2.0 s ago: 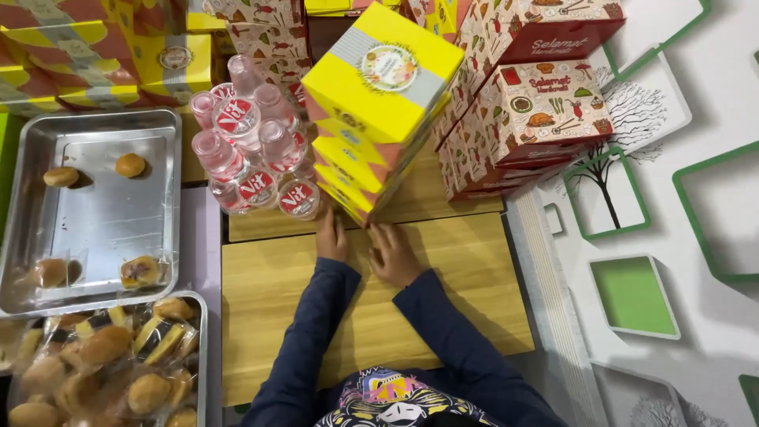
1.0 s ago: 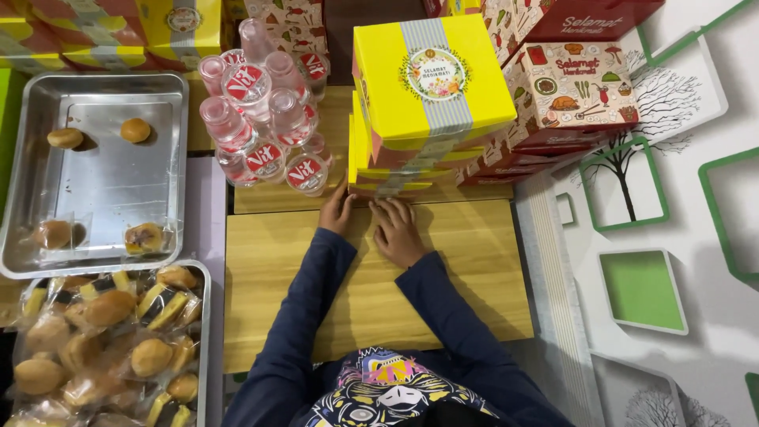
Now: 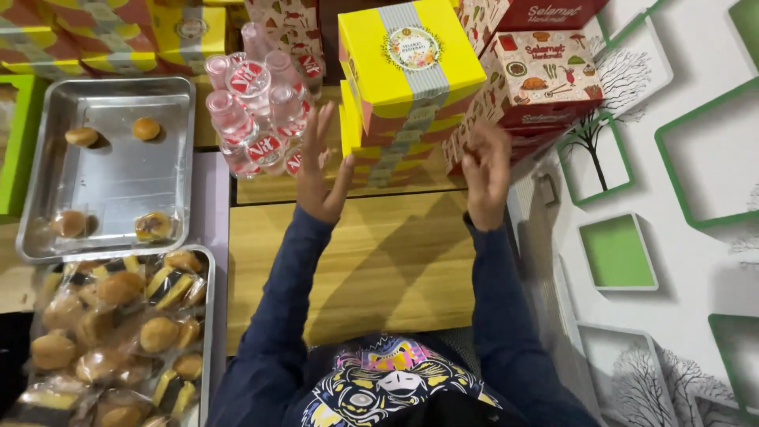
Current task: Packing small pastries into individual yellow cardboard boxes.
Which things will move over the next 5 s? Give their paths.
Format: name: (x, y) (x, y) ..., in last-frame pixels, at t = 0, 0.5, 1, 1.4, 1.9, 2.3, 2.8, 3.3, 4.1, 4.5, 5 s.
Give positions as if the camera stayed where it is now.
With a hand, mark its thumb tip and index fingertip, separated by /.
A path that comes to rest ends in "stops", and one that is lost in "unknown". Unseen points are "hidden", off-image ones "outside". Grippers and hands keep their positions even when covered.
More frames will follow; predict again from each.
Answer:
yellow cardboard box with grey stripe: (410, 57) (411, 65) (406, 223) (382, 261) stops
left hand: (350, 157)/(312, 112) (379, 159)/(355, 111) (374, 287)/(352, 263) (372, 300)/(344, 274) (355, 308)/(331, 263) (362, 305)/(339, 255) (361, 307)/(340, 257) (366, 308)/(340, 255) (360, 300)/(338, 251) (360, 301)/(338, 252) (368, 318)/(338, 259)
right hand: (464, 152)/(477, 121) (463, 143)/(486, 110) (431, 274)/(457, 274) (411, 299)/(412, 289) (386, 310)/(390, 293) (383, 308)/(379, 290) (379, 306)/(379, 290) (383, 297)/(382, 281) stops

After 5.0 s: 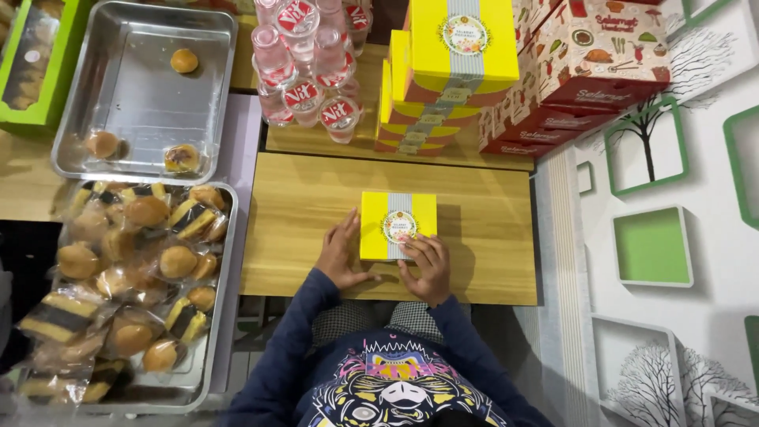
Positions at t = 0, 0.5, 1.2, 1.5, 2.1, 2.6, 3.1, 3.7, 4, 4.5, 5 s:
yellow cardboard box with grey stripe: (398, 227) (383, 231) (384, 231) (390, 230) (389, 219) (388, 222) (387, 226) (393, 221) (394, 220) stops
left hand: (381, 280)/(360, 216) (376, 271)/(352, 213) (379, 272)/(334, 213) (379, 270)/(350, 213) (376, 272)/(367, 221) (376, 279)/(364, 240) (377, 276)/(365, 235) (378, 273)/(359, 238) (380, 284)/(361, 237) (352, 268)/(343, 225) (211, 256)/(192, 237)
right hand: (400, 261)/(400, 247) (384, 267)/(385, 250) (387, 260)/(385, 249) (400, 238)/(405, 228) (406, 164)/(389, 143) (377, 199)/(386, 157) (379, 212)/(374, 182) (418, 234)/(430, 206) (426, 232)/(433, 207) stops

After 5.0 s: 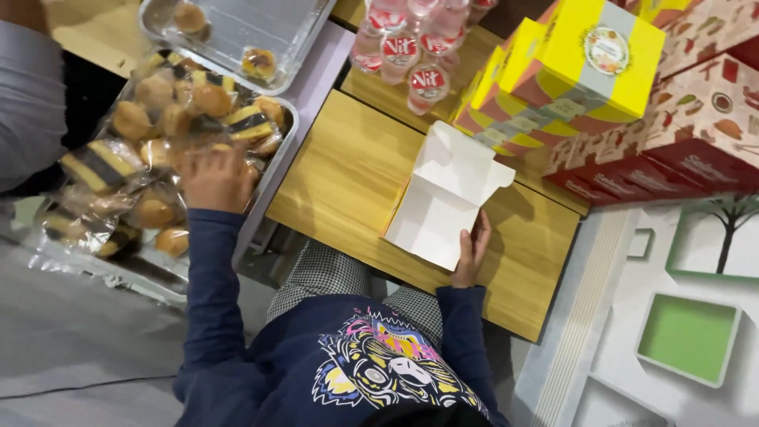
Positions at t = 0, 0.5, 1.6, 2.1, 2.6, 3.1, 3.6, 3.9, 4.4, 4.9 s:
small round golden bun in clear wrapper: (222, 160) (223, 160) (346, 158) (430, 228) (438, 227) (443, 234) (441, 232) (439, 221) (445, 224) (450, 240)
left hand: (249, 171)/(240, 145) (219, 161)/(201, 141) (330, 152)/(333, 147) (434, 244)/(435, 199) (431, 254)/(430, 207) (426, 251)/(431, 222) (421, 238)/(422, 226) (419, 225)/(418, 195) (429, 237)/(432, 229) (429, 248)/(435, 239)
right hand: (462, 232)/(482, 211) (463, 231)/(476, 213) (459, 230)/(482, 212) (437, 248)/(474, 216) (436, 250)/(484, 212) (436, 257)/(480, 219) (434, 254)/(473, 218) (440, 250)/(480, 216) (446, 252)/(458, 243) (459, 262)/(475, 246)

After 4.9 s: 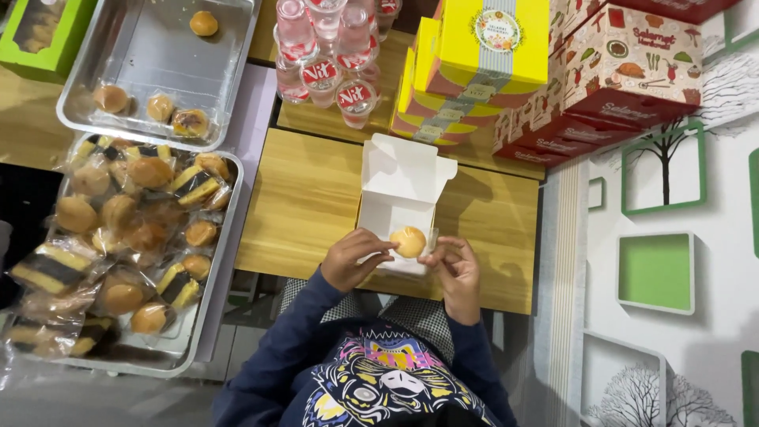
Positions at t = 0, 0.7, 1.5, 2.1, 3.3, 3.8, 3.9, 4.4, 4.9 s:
small round golden bun in clear wrapper: (408, 242) (393, 260) (374, 249) (365, 244) (377, 220) (377, 213) (377, 214) (378, 221) (378, 221)
left hand: (393, 254)/(395, 245) (389, 278)/(382, 255) (378, 266)/(376, 235) (365, 253)/(364, 229) (362, 244)/(354, 227) (357, 238)/(351, 223) (349, 232)/(348, 220) (251, 210)/(245, 201) (103, 258)/(93, 258)
right hand: (429, 258)/(440, 238) (405, 271)/(410, 255) (378, 269)/(388, 233) (373, 263)/(374, 234) (381, 235)/(377, 219) (381, 235)/(379, 223) (387, 230)/(377, 227) (391, 241)/(381, 226) (422, 230)/(416, 210)

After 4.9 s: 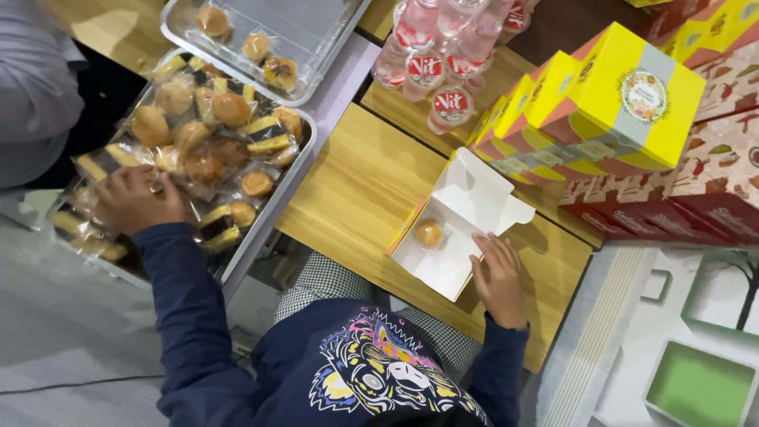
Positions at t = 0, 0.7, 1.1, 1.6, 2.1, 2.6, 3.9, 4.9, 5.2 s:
left hand: (160, 177)/(151, 174) (128, 175)/(130, 171) (148, 190)/(147, 202) (180, 184)/(175, 183) (189, 181)/(185, 174) (226, 161)/(214, 154) (212, 134)/(204, 134) (214, 142)/(207, 144) (209, 139)/(207, 147)

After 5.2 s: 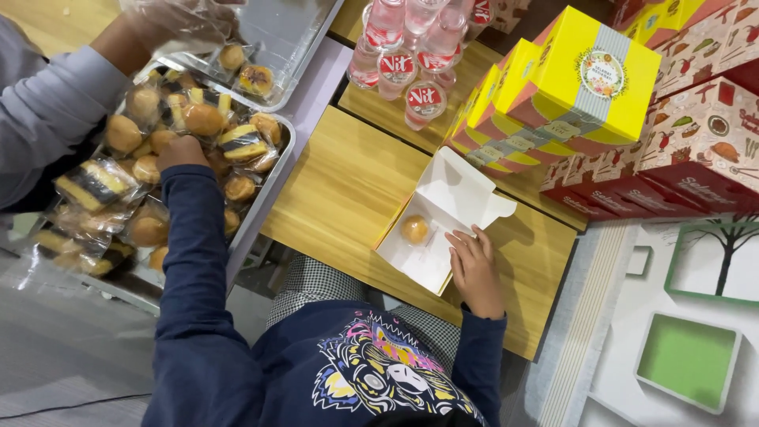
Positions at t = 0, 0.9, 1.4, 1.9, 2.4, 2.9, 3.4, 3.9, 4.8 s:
left hand: (192, 155)/(190, 162) (190, 157)/(187, 156) (191, 160)/(189, 158) (193, 160)/(184, 155) (197, 159)/(184, 148) (180, 140)/(169, 127) (190, 147)/(187, 142) (194, 152)/(186, 149) (346, 193)/(333, 161)
right hand: (452, 250)/(445, 236) (453, 250)/(445, 237) (452, 250)/(446, 236) (454, 250)/(447, 238) (454, 250)/(446, 238) (453, 251)/(446, 239) (455, 251)/(446, 239) (455, 253)/(448, 237) (436, 246)/(435, 229)

